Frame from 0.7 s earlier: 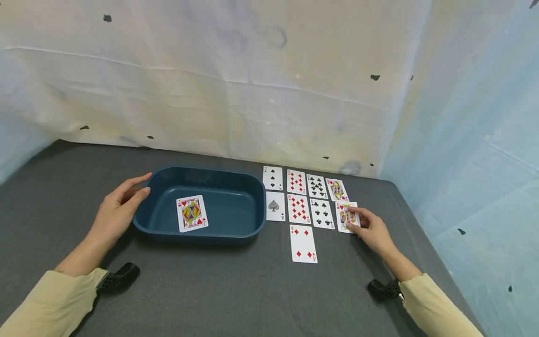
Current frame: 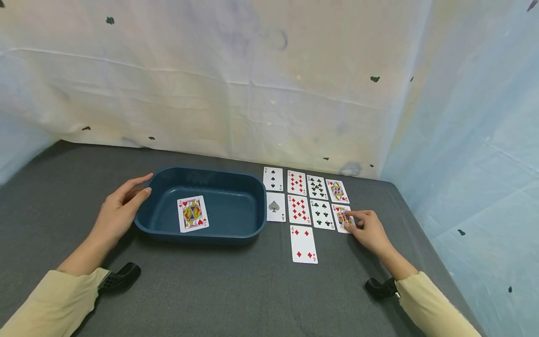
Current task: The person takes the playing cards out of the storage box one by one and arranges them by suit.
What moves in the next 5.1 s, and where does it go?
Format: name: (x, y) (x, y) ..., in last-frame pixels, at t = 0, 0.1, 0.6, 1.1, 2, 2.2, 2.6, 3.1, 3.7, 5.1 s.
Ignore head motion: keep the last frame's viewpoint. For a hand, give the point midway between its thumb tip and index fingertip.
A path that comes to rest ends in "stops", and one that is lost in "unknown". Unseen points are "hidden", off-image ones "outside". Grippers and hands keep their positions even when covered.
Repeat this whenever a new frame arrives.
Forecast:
right hand: (343, 219) (341, 214) (303, 191) (262, 179) (194, 188) (192, 197) (190, 206) (192, 211) (196, 217) (197, 198)

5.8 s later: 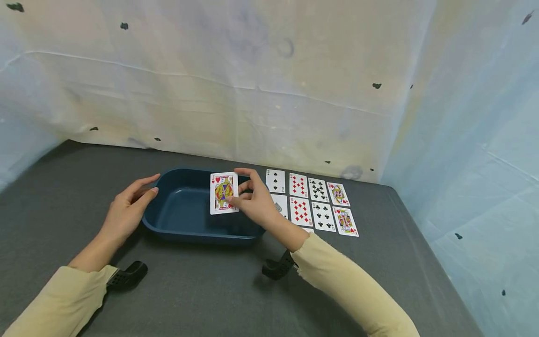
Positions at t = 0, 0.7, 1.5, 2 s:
jack of hearts playing card: (224, 193) (248, 197) (276, 207) (294, 216)
right hand: (227, 184) (251, 190) (280, 199) (297, 209)

